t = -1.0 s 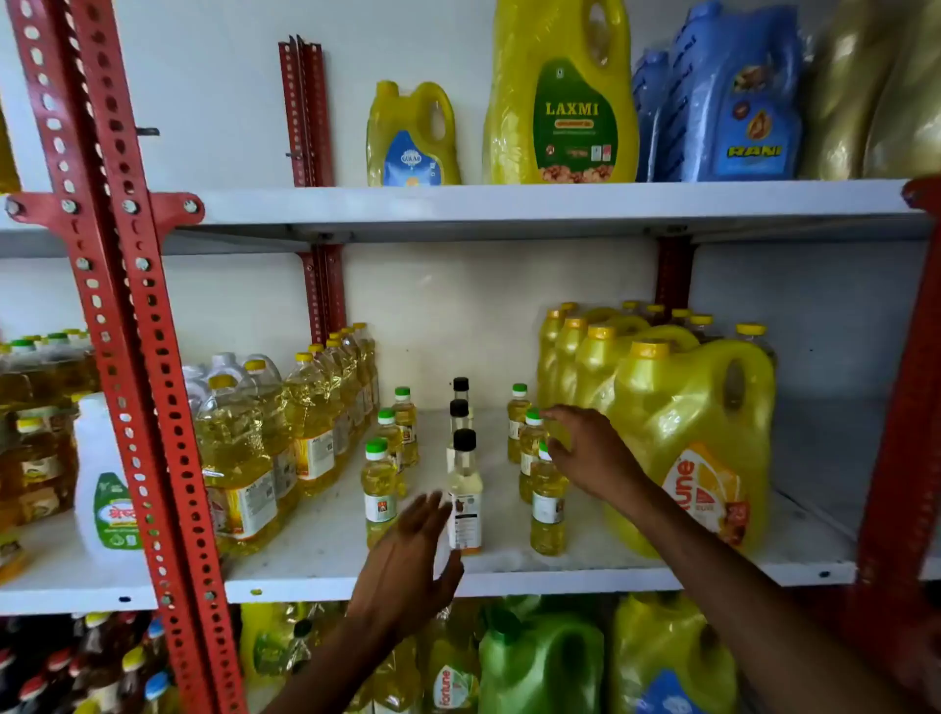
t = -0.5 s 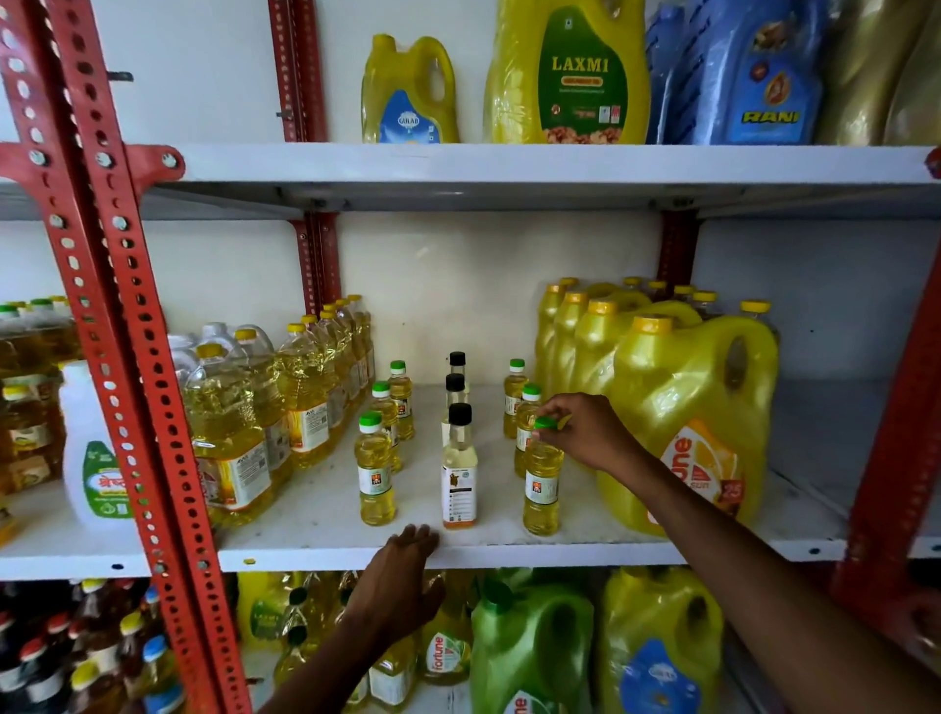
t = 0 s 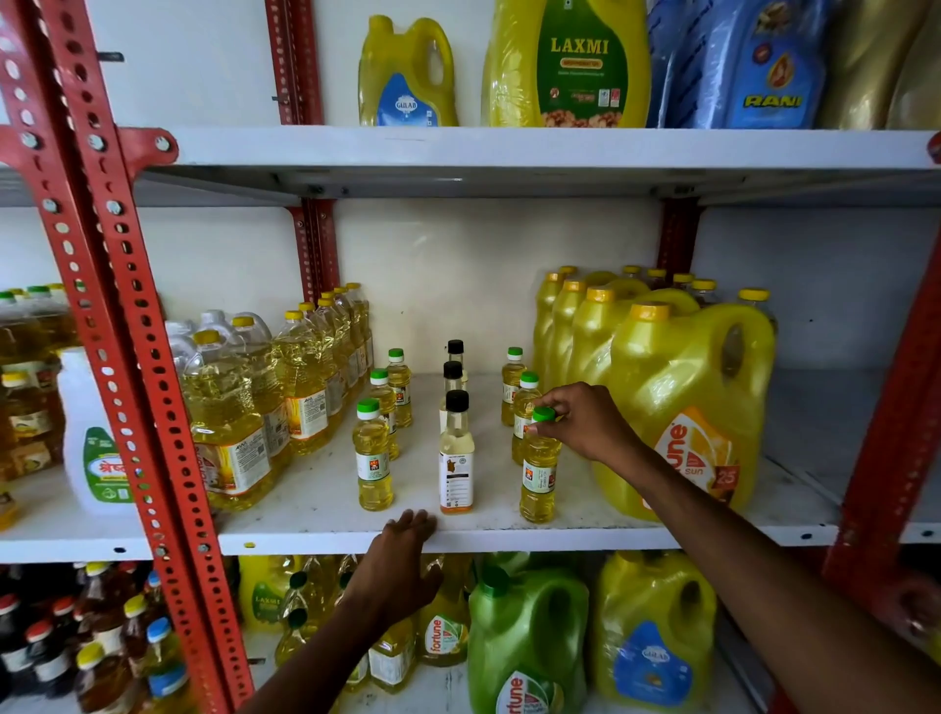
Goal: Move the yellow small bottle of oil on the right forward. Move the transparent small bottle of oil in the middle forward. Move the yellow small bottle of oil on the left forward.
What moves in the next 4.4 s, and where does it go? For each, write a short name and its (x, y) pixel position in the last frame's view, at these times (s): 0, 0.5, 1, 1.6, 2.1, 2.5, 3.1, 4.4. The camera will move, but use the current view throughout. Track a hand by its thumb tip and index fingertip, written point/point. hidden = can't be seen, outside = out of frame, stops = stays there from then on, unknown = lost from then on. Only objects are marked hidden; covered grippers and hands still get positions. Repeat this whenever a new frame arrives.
left hand: (442, 565)/(432, 506) (440, 565)/(433, 506) (436, 567)/(428, 504) (414, 563)/(417, 507) (413, 565)/(415, 505) (412, 564)/(413, 505) (414, 566)/(414, 506) (318, 564)/(318, 501)
right hand: (531, 435)/(536, 408) (532, 435)/(538, 410) (529, 435)/(545, 397) (448, 412)/(440, 393) (436, 424)/(441, 393) (435, 429)/(438, 399) (436, 432)/(439, 404) (348, 419)/(356, 407)

